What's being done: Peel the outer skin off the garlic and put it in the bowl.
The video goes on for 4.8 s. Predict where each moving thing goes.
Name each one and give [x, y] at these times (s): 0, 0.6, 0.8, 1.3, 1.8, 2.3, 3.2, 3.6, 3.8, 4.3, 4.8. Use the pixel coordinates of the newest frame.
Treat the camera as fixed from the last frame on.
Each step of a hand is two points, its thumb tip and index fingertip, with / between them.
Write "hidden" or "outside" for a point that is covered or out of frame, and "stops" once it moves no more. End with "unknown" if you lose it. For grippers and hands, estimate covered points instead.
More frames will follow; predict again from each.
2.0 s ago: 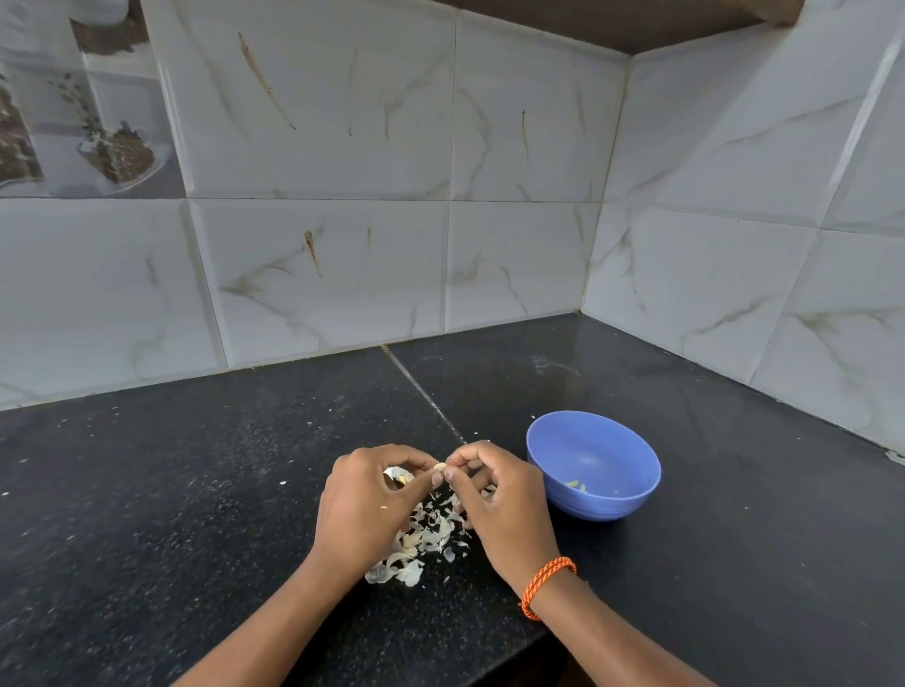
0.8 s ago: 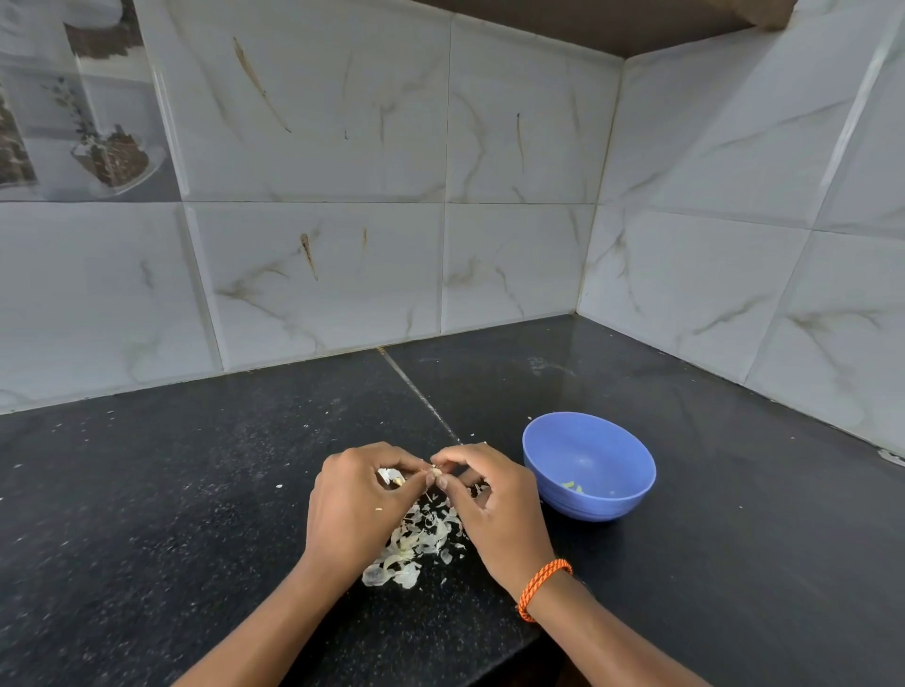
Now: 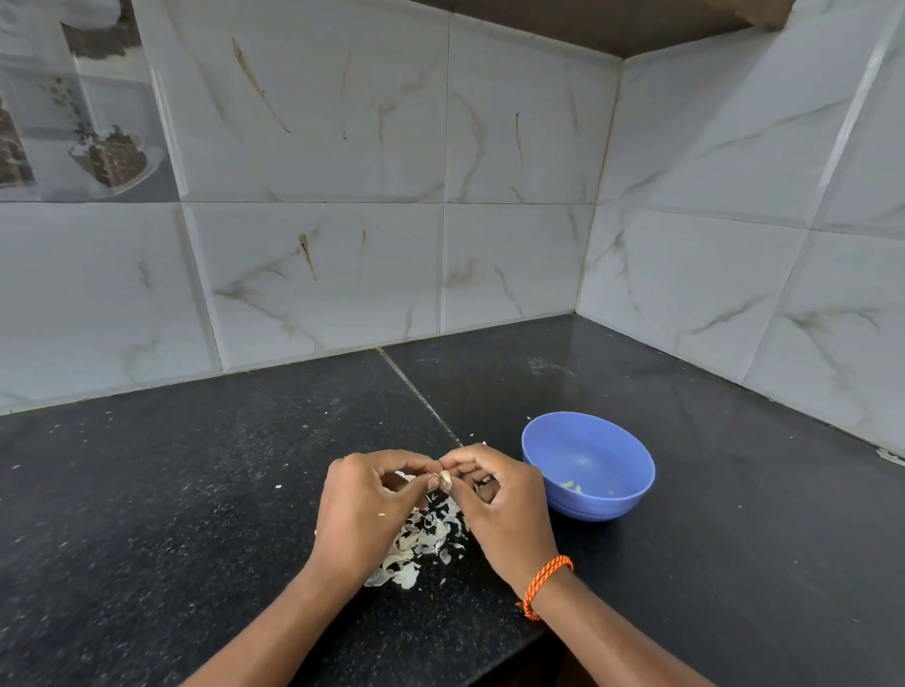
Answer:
small garlic clove: [444, 479] [442, 476] [438, 476] [427, 467] [424, 468] [428, 472] [433, 474] [441, 468] [444, 470] [507, 597] [507, 597]
left hand: [434, 475]/[440, 468] [441, 474]/[442, 467] [435, 469]/[439, 463] [422, 464]/[429, 462] [420, 470]/[427, 473] [427, 477]/[430, 475] [423, 459]/[435, 472] [433, 463]/[440, 471] [441, 473]/[447, 463] [441, 493]/[433, 498] [424, 477]/[437, 471]
right hand: [445, 476]/[442, 467] [443, 476]/[450, 488] [443, 473]/[444, 482] [460, 464]/[444, 448] [463, 470]/[443, 457] [452, 474]/[434, 463] [445, 473]/[441, 442] [459, 458]/[449, 435] [458, 462]/[451, 436] [458, 478]/[443, 469] [486, 542]/[465, 538]

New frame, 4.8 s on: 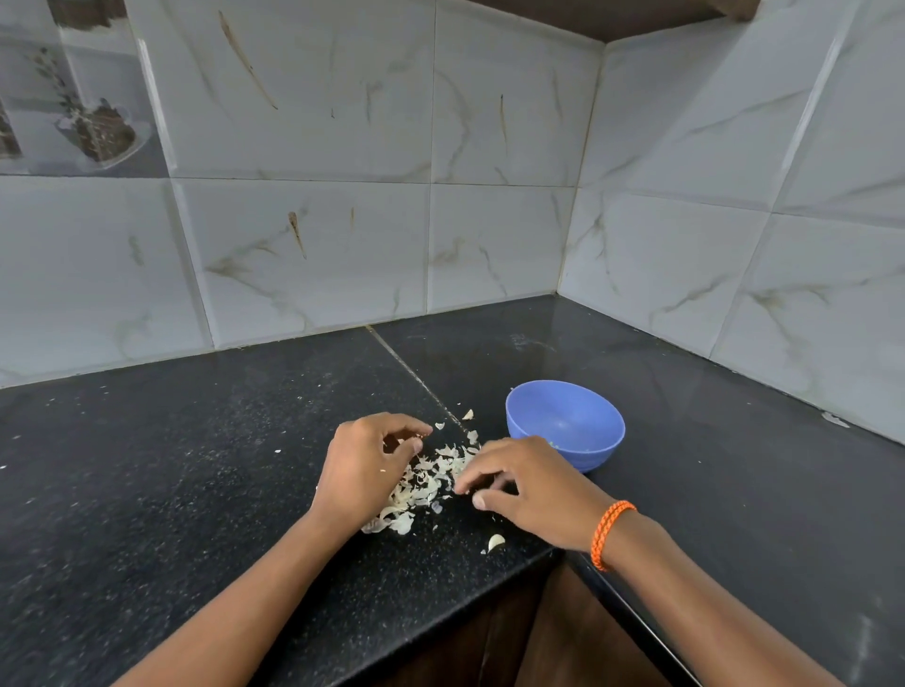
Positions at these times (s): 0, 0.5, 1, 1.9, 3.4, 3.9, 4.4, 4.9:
small garlic clove: [495, 543] [456, 488] [436, 444] [418, 427] [427, 434] [436, 434] hidden hidden
left hand: [416, 438]/[429, 432] [422, 441]/[435, 443] [439, 449]/[435, 447] [414, 419]/[418, 416] [431, 436]/[425, 441] [415, 427]/[435, 430] [404, 415]/[408, 424] [425, 425]/[432, 407]
right hand: [474, 492]/[455, 488] [462, 485]/[457, 488] [448, 444]/[436, 432] [452, 426]/[436, 411] [443, 437]/[430, 416] [443, 431]/[435, 423] [519, 388]/[525, 396] [483, 398]/[478, 387]

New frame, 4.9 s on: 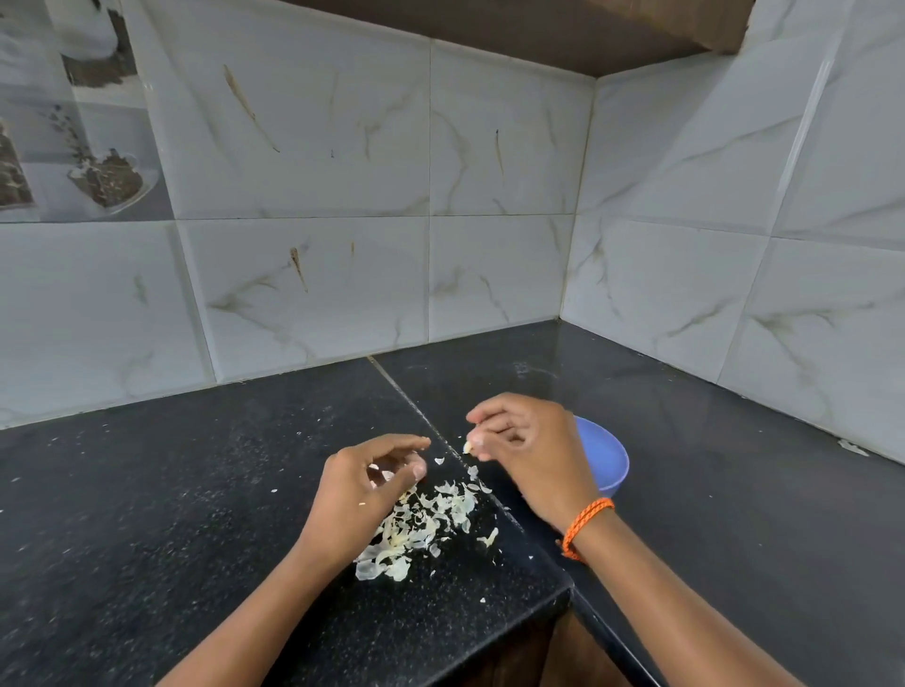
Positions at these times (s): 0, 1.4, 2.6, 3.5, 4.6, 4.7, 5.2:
small garlic clove: hidden [437, 473] [415, 464] [430, 470] [411, 459] [413, 461] [420, 468]
left hand: [421, 463]/[428, 445] [426, 470]/[432, 466] [416, 466]/[417, 455] [434, 474]/[430, 466] [408, 458]/[419, 443] [410, 461]/[420, 444] [419, 466]/[415, 469]
right hand: [479, 435]/[474, 424] [461, 460]/[446, 441] [446, 475]/[444, 435] [432, 471]/[441, 446] [443, 462]/[437, 434] [436, 475]/[438, 439] [448, 467]/[436, 439]

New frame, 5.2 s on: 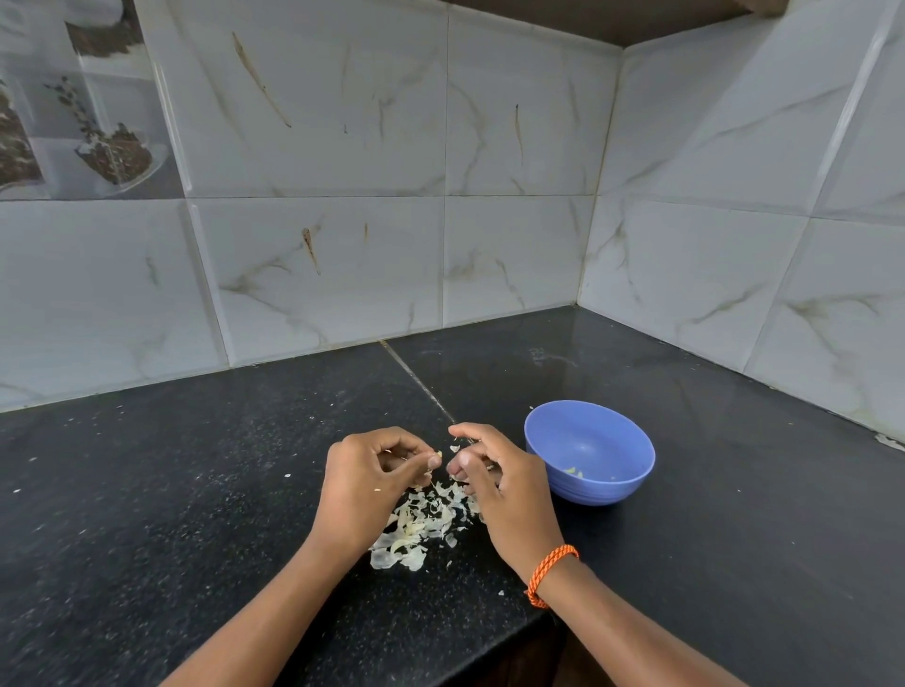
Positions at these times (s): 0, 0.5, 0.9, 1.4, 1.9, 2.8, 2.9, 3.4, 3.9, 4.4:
small garlic clove: [437, 456] [438, 454] [529, 380] hidden hidden hidden hidden hidden hidden hidden
pale garlic clove: hidden hidden hidden hidden [407, 476] [437, 450] [437, 452] [435, 454] [437, 448] [437, 443]
left hand: [436, 454]/[432, 457] [437, 449]/[437, 454] [407, 439]/[416, 411] [392, 433]/[401, 431] [380, 474]/[383, 482] [438, 453]/[434, 462] [436, 455]/[432, 464] [433, 460]/[433, 463] [433, 445]/[436, 454] [433, 449]/[435, 453]
right hand: [466, 456]/[453, 426] [453, 458]/[443, 423] [546, 376]/[527, 377] [541, 402]/[522, 410] [411, 469]/[409, 461] [445, 455]/[442, 448] [446, 459]/[439, 451] [445, 459]/[438, 453] [450, 448]/[436, 447] [446, 449]/[434, 438]

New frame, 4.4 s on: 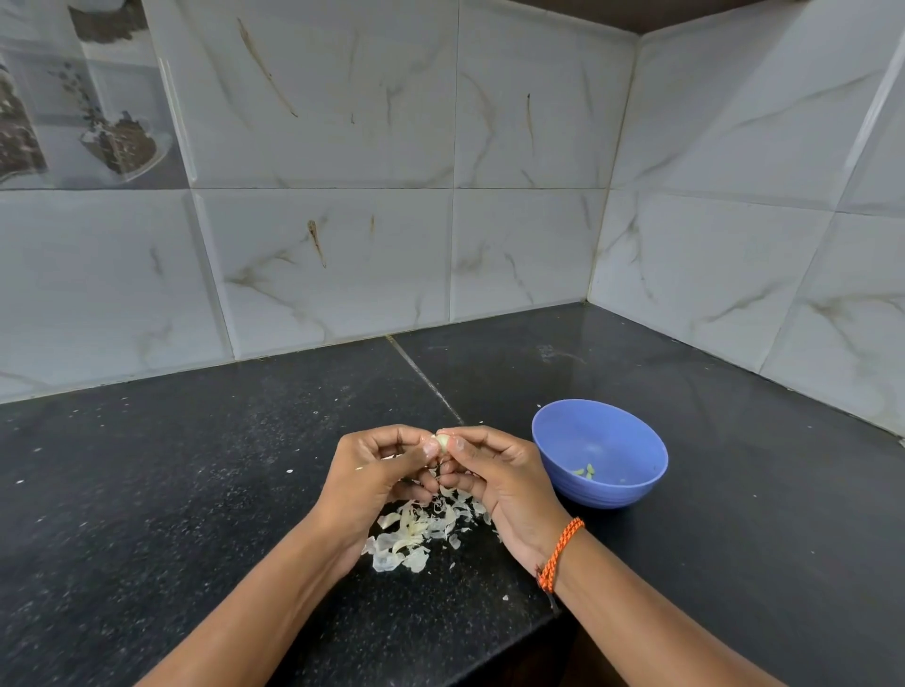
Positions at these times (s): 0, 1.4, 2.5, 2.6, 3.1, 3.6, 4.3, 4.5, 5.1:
pale garlic clove: [441, 442] [423, 436] [438, 457] [445, 449] [439, 450] [437, 455] [439, 448] [443, 450] [443, 455]
left hand: [437, 448]/[440, 452] [428, 445]/[421, 439] [426, 455]/[430, 443] [435, 448]/[443, 440] [440, 446]/[442, 447] [434, 448]/[436, 449] [433, 447]/[436, 442] [435, 453]/[434, 446] [446, 456]/[442, 448]
right hand: [451, 448]/[439, 437] [474, 441]/[451, 434] [454, 449]/[453, 444] [451, 449]/[450, 445] [446, 454]/[441, 444] [442, 455]/[438, 444] [452, 451]/[444, 436] stops

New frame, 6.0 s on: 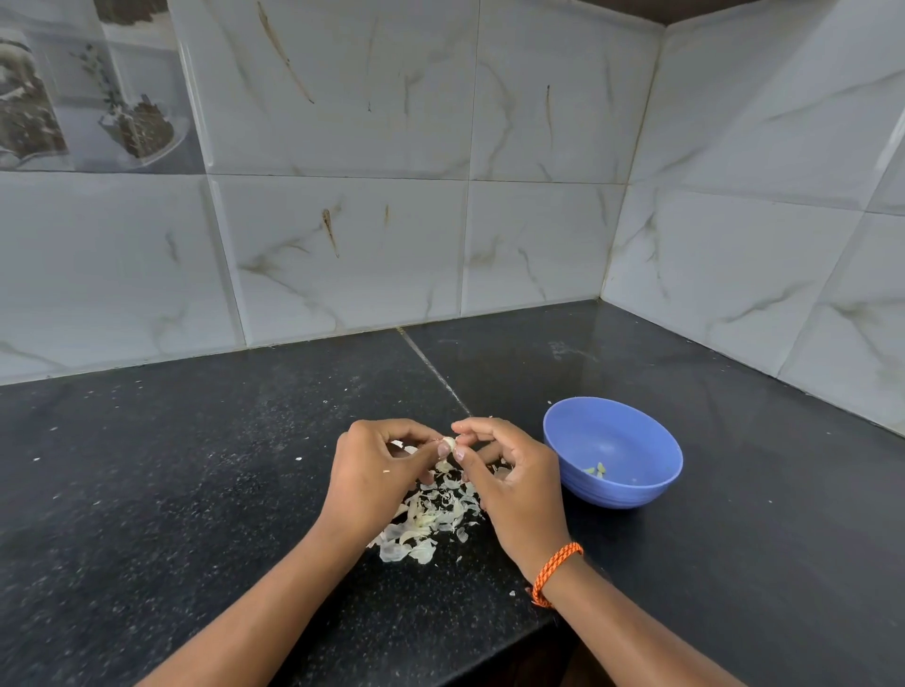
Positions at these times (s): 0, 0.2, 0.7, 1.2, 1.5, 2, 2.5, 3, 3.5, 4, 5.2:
pale garlic clove: [450, 443] [451, 443] [462, 440] [469, 438] [468, 437] [458, 447] [451, 447] [446, 438] [461, 463] hidden hidden
left hand: [446, 440]/[445, 444] [447, 440]/[448, 447] [440, 435]/[445, 443] [434, 458]/[439, 447] [436, 443]/[444, 446] [442, 450]/[456, 442] [448, 445]/[454, 444] [444, 441]/[441, 443] [434, 457]/[456, 454] [442, 463]/[446, 462] [423, 444]/[425, 460]
right hand: [463, 448]/[460, 426] [462, 448]/[451, 430] [464, 449]/[459, 421] [481, 435]/[461, 424] [482, 433]/[467, 428] [473, 443]/[463, 437] [464, 447]/[461, 452] [470, 446]/[459, 443] [474, 461]/[463, 451] [474, 502]/[458, 501] [421, 508]/[418, 510]

